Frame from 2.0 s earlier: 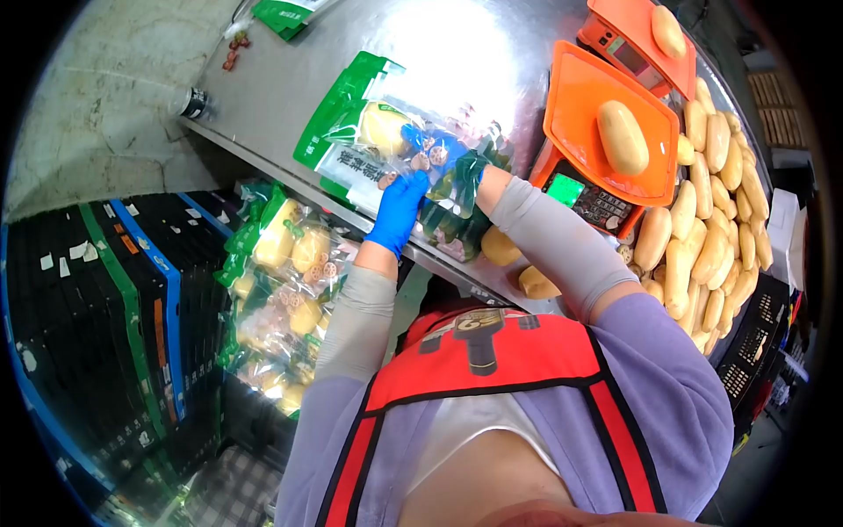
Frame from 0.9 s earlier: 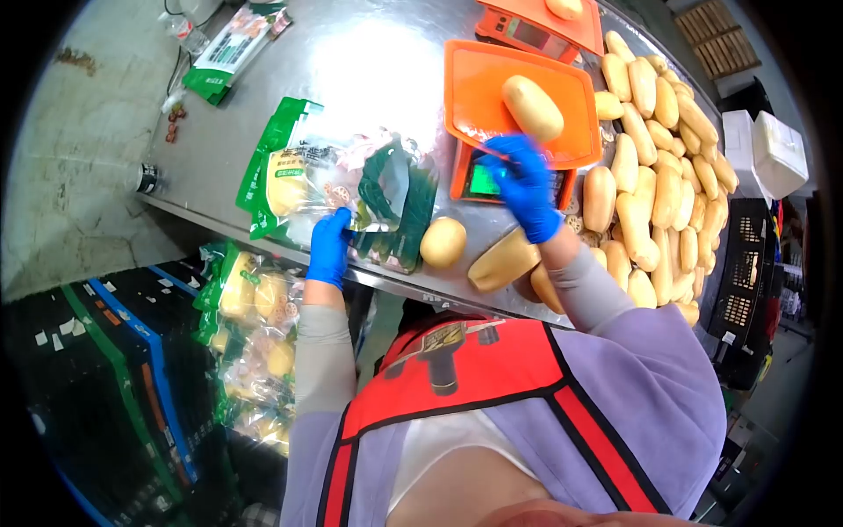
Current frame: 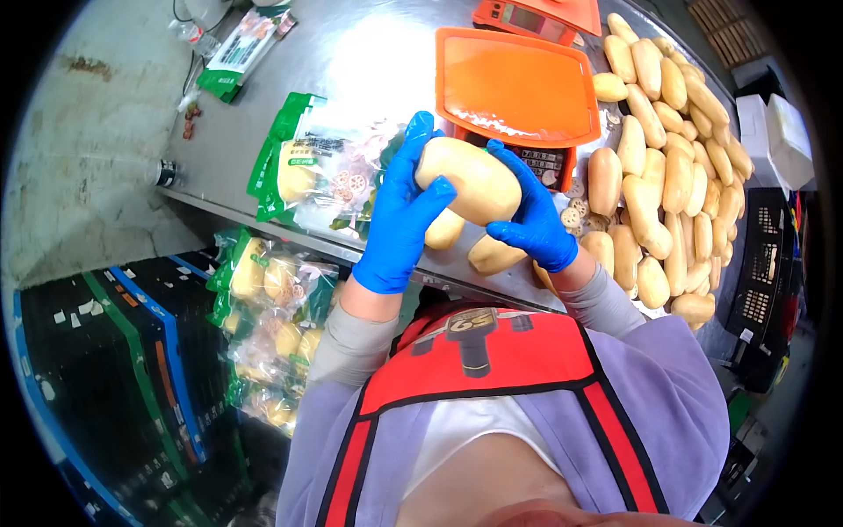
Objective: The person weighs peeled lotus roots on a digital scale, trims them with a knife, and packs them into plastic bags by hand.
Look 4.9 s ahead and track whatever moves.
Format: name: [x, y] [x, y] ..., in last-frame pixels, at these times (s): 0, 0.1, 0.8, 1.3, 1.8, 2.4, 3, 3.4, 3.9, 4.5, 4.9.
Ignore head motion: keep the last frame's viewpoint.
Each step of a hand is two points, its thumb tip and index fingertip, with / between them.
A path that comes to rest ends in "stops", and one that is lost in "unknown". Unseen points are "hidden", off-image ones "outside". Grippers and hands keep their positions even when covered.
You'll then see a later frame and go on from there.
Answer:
plump peeled lotus root: [469, 180] [472, 184] [610, 246] [600, 256] stops
stubby peeled lotus root: hidden hidden hidden hidden [717, 234] [678, 214] [549, 234] [508, 225] [443, 189] [444, 176] [381, 172]
left hand: [448, 183]/[422, 127] [460, 185]/[436, 127] [620, 221]/[619, 166] [560, 203]/[561, 185] [516, 199]/[514, 185] [562, 205]/[563, 186] [519, 229]/[519, 196] [431, 227]/[436, 216] [380, 214]/[378, 212] [408, 232]/[406, 227] [381, 215]/[391, 219]
right hand: [490, 230]/[493, 147] [493, 236]/[501, 153] [667, 269]/[643, 246] [751, 272]/[751, 265] [711, 229]/[721, 235] [705, 237]/[684, 207] [567, 237]/[555, 215] [531, 224]/[516, 212] [462, 189]/[452, 182] [462, 170]/[451, 167] [393, 156]/[383, 166]

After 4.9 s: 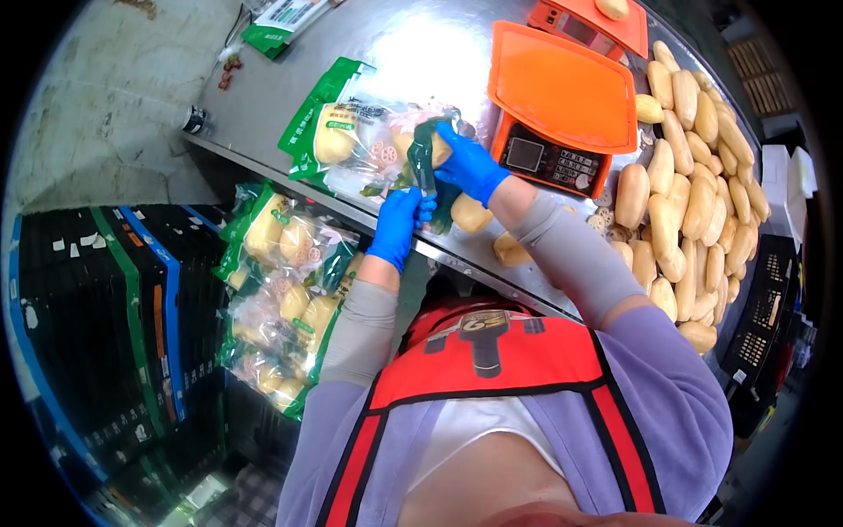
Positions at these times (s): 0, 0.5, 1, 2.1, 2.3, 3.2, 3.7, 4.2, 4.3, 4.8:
green and clear plastic bag: [373, 145] [368, 148] [360, 149] [174, 378] [232, 362] [302, 349] stops
stubby peeled lotus root: [424, 145] [389, 139] [367, 146] [265, 358] [256, 349] hidden hidden hidden hidden hidden
large long peeled lotus root: [698, 211] [698, 211] [698, 211] [698, 211] [698, 211] [698, 211] [703, 208] [695, 169] [670, 133] [561, 71]
left hand: [417, 188]/[426, 194] [410, 196]/[418, 201] [397, 199]/[405, 206] [207, 388]/[207, 371] [227, 357]/[226, 349] [186, 297]/[180, 300] [359, 152]/[350, 136] [412, 170]/[406, 154] stops
right hand: [440, 131]/[426, 141] [411, 156]/[403, 148] [385, 161]/[382, 161] [462, 153]/[453, 136] [460, 164]/[451, 148] [702, 224]/[707, 219] [697, 216]/[714, 224] [715, 200]/[691, 169] [679, 165]/[682, 137] [559, 94]/[599, 74]

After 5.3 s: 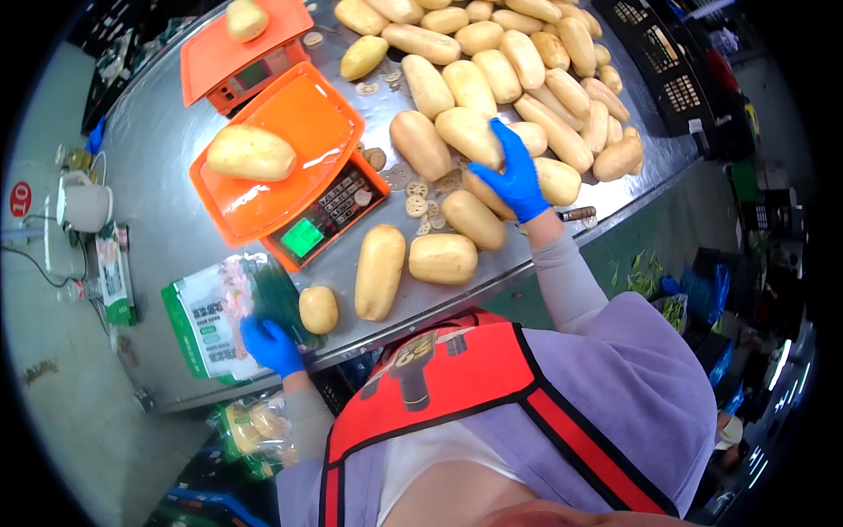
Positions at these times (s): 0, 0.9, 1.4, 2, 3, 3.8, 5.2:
large long peeled lotus root: [250, 153] [250, 153] [250, 153] [241, 163] [288, 294] [318, 274] [282, 322]
pale pinkish peeled lotus root: [568, 92] [510, 72] [277, 119] [287, 117] stops
left hand: [265, 323]/[252, 318] [267, 322]/[252, 316] [270, 326]/[252, 320] [270, 356]/[253, 348] [275, 334]/[223, 300] [266, 331]/[262, 334] [237, 334]/[236, 336]
right hand: [475, 165]/[495, 125] [533, 74]/[511, 69] [285, 133]/[283, 98] [257, 200]/[231, 160] [298, 282]/[275, 288] [341, 278]/[330, 281] [301, 346]/[277, 299]

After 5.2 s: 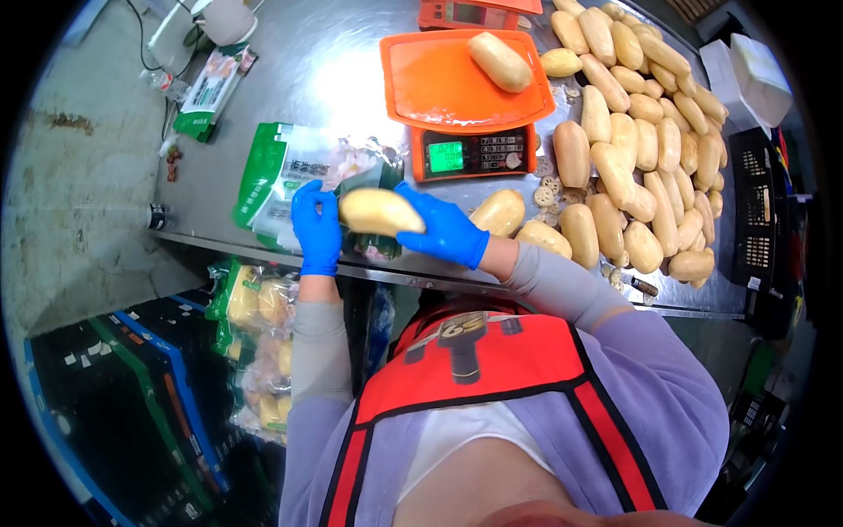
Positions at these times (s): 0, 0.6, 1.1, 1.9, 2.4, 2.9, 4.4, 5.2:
large long peeled lotus root: [382, 213] [369, 180] [334, 183] [318, 168] [312, 174] [314, 180] [308, 188] [304, 190]
green and clear plastic bag: [316, 184] [321, 182] [334, 181] [321, 181] [319, 183] [321, 191] [320, 197] [316, 197]
tapered peeled lotus root: hidden hidden hidden hidden hidden hidden [586, 97] [568, 97]
left hand: [331, 196]/[328, 198] [372, 208]/[369, 210] [395, 215]/[393, 214] [312, 205]/[319, 208] [301, 206]/[304, 198] [298, 211]/[304, 201] [295, 215]/[304, 208] [290, 215]/[299, 209]
right hand: [400, 239]/[402, 188] [390, 194]/[384, 173] [375, 228]/[363, 217] [365, 228]/[358, 213] [367, 223]/[360, 209] [499, 80]/[509, 55] [604, 104]/[602, 96] [639, 99]/[646, 94]

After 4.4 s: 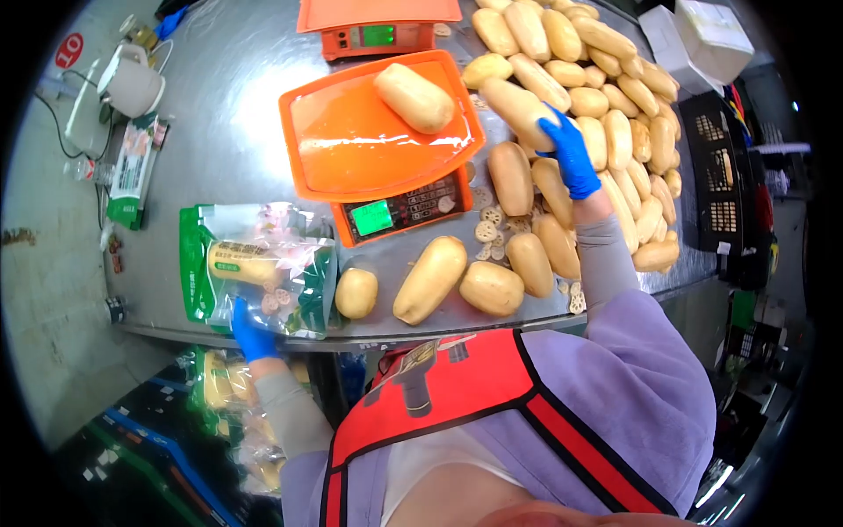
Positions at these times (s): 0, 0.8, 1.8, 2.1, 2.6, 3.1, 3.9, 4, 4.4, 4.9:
large long peeled lotus root: [245, 265] [246, 266] [242, 260] [239, 267] [245, 265] [243, 266] [242, 266] [238, 270] [228, 273] [209, 303]
green and clear plastic bag: [258, 274] [258, 273] [260, 271] [259, 279] [261, 274] [258, 276] [253, 282] [249, 285] [236, 289] [226, 307]
tapered peeled lotus root: [520, 113] [501, 117] stops
small peeled lotus root: hidden hidden hidden hidden hidden [601, 65] [391, 319] [352, 313] [284, 313] [249, 327]
left hand: [239, 301]/[246, 289] [235, 301]/[242, 289] [235, 297]/[239, 290] [230, 301]/[243, 289] [231, 299]/[243, 287] [232, 301]/[244, 292] [236, 286]/[241, 278] [234, 287]/[240, 277] [229, 281]/[246, 274] [267, 331]/[271, 329]
right hand: [543, 124]/[540, 109] [582, 97]/[588, 88] [592, 75]/[601, 78] [611, 82]/[616, 94] [598, 81]/[605, 87] [580, 63]/[590, 72] [414, 315]/[395, 272] [374, 313]/[363, 276] [302, 301]/[302, 280] [289, 323]/[287, 311]

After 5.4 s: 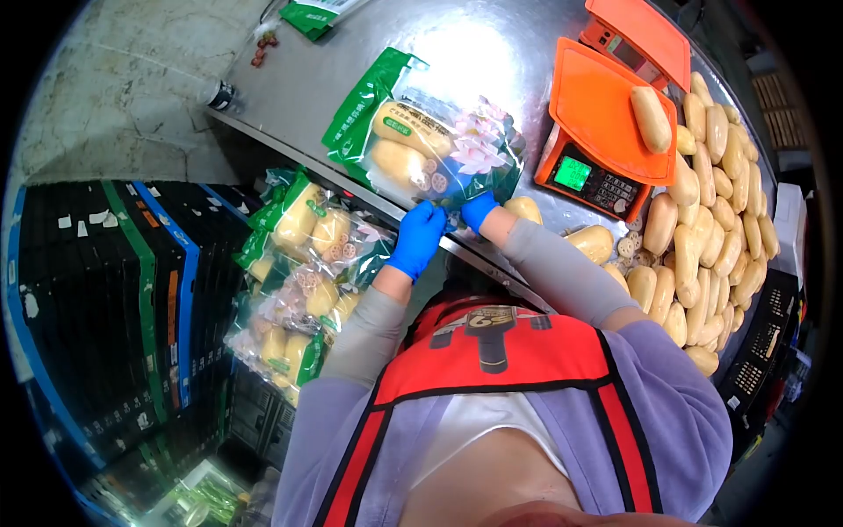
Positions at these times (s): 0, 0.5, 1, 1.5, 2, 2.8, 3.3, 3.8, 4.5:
large long peeled lotus root: [412, 130] [394, 112] [408, 38] [440, 26] [468, 18] stops
green and clear plastic bag: [421, 145] [396, 127] [407, 14] [455, 14] [484, 34] [492, 38] stops
small peeled lotus root: [400, 165] [374, 131] [413, 87] [442, 58] [463, 38] [469, 44] stops
pale oblong peeled lotus root: hidden hidden hidden [739, 255] [731, 251] [680, 115] [653, 126] stops
left hand: [442, 210]/[442, 219] [385, 148]/[391, 147] outside [439, 16]/[441, 19] [468, 63]/[463, 67] [457, 176]/[457, 157] unknown
right hand: [447, 185]/[441, 183] [474, 172]/[464, 148] [678, 236]/[677, 223] [704, 290]/[710, 282] [720, 255]/[735, 267] [676, 129]/[693, 120] [693, 151]/[698, 143] [685, 208]/[706, 194] [678, 171]/[705, 150]

